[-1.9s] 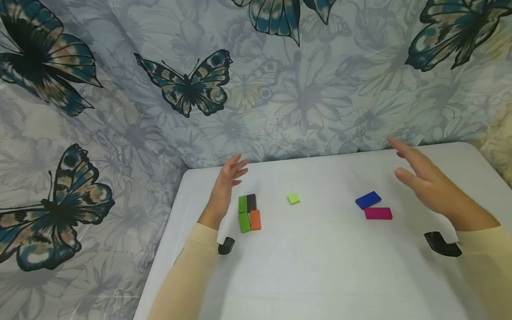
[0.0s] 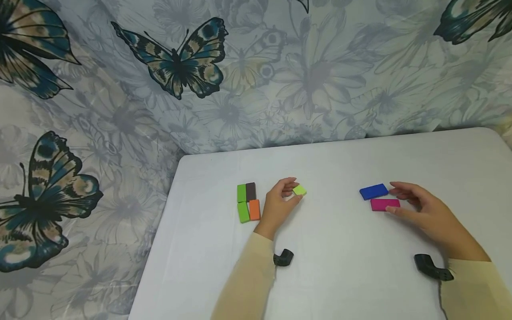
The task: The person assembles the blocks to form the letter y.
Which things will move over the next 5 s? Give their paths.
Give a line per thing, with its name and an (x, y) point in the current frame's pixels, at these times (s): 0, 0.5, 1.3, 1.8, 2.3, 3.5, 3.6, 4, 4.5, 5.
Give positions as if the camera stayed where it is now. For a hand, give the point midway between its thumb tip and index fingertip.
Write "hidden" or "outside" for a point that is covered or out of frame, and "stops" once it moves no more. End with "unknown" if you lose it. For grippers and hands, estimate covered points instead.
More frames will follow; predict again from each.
magenta rectangular block: (385, 204) (386, 204) (386, 203) (386, 198) (377, 195) (326, 183) (323, 185) (319, 190) (315, 187) (315, 187)
right hand: (397, 196) (396, 203) (395, 204) (397, 201) (388, 198) (335, 184) (333, 186) (327, 191) (328, 182) (329, 182)

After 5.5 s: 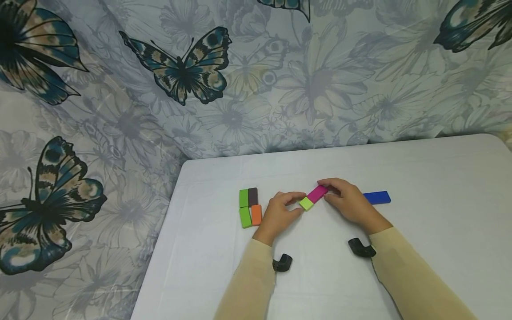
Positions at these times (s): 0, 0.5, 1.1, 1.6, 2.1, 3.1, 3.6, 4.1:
left hand: (311, 202) (312, 203) (312, 203) (313, 203) (312, 203) (326, 219) stops
right hand: (329, 189) (329, 190) (329, 190) (331, 188) (338, 177) (380, 173) (392, 183) (383, 192)

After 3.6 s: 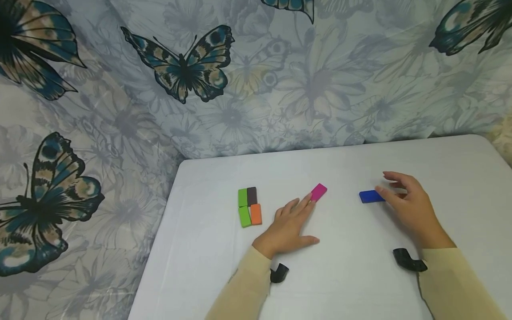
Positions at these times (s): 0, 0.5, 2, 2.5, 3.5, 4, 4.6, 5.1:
blue rectangular block: (372, 196) (373, 196) (382, 189) (383, 189) (384, 188) (383, 188) (382, 184) (371, 177)
right hand: (389, 181) (380, 190) (391, 188) (391, 188) (395, 189) (394, 188) (393, 184) (382, 178)

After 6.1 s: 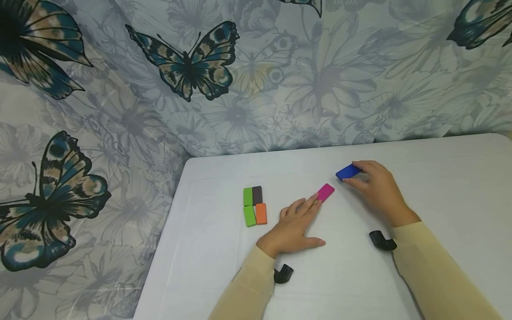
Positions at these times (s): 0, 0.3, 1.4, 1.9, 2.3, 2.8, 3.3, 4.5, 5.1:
blue rectangular block: (348, 172) (342, 176) (339, 179) stops
left hand: (330, 221) (330, 222) (316, 206) stops
right hand: (358, 172) (351, 175) (353, 176) (351, 178) (351, 179) (350, 179) (350, 179) (352, 179) (351, 193)

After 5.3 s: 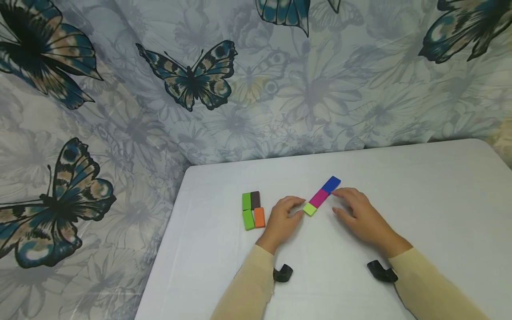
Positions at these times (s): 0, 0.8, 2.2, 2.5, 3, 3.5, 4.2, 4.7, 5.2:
orange rectangular block: (259, 218) (259, 218) (264, 221) (265, 222) (267, 218) (266, 219) (271, 210) (285, 202) (290, 198)
left hand: (311, 206) (299, 201) (279, 222) (277, 221) (278, 217) (275, 221) (279, 210) (293, 202) (297, 198)
right hand: (340, 202) (322, 220) (322, 226) stops

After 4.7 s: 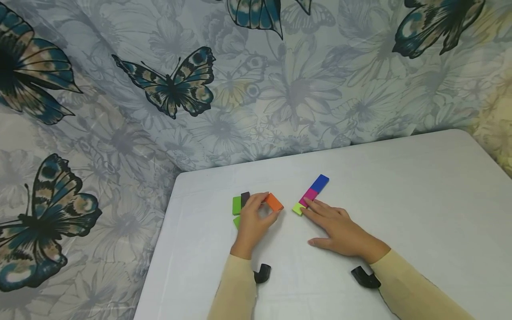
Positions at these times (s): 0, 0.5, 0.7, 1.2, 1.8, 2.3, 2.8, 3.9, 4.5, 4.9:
orange rectangular block: (274, 203) (278, 198) (279, 197) (282, 195) (287, 190) (290, 191) stops
left hand: (282, 202) (286, 198) (287, 196) (290, 195) (294, 190) (296, 192) stops

